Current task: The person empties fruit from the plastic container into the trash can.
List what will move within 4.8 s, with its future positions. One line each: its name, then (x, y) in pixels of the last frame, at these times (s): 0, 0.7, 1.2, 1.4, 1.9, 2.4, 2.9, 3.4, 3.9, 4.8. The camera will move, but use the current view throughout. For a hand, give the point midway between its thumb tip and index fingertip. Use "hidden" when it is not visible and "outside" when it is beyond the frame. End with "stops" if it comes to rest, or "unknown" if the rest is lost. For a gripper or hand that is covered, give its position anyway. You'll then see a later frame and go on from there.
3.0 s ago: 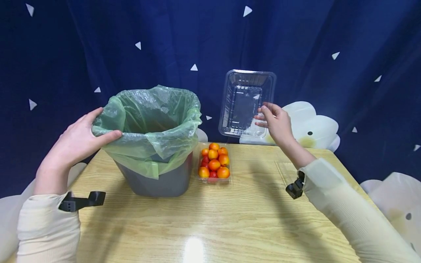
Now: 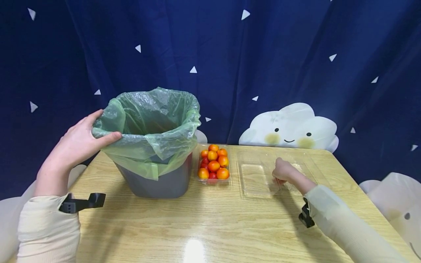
clear plastic container: (214, 165) (214, 165) (214, 165) (214, 165) (214, 165) (214, 166) (214, 165) (213, 164) (214, 159) (219, 148)
bunch of orange and red fruit: (214, 163) (214, 163) (214, 163) (214, 163) (214, 163) (214, 163) (214, 162) (213, 162) (214, 156) (218, 146)
right hand: (278, 171) (278, 154) (251, 154) (243, 156) (234, 160) (232, 165) (227, 168) (226, 168) (228, 160) (233, 149)

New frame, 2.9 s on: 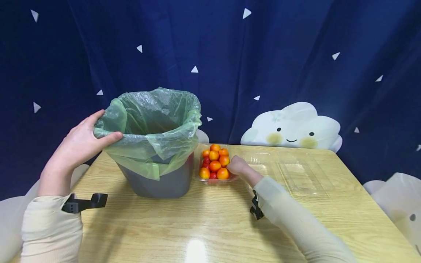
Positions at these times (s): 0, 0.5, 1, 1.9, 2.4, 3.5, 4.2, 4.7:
clear plastic container: (216, 165) (214, 164) (215, 159) (220, 148) (226, 138) (233, 110) (224, 95) (206, 86)
bunch of orange and red fruit: (215, 162) (214, 162) (215, 156) (219, 145) (225, 135) (233, 107) (223, 91) (204, 82)
right hand: (229, 168) (228, 168) (229, 160) (234, 149) (241, 138) (248, 108) (240, 92) (223, 81)

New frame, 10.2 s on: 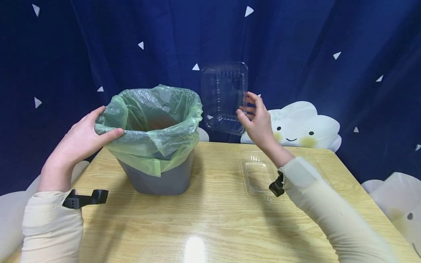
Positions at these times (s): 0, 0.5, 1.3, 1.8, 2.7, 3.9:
clear plastic container: (224, 98) (224, 111) (223, 131) (222, 142) (220, 160) (220, 167)
right hand: (244, 102) (242, 114) (239, 130) (237, 140) (235, 160) (239, 165)

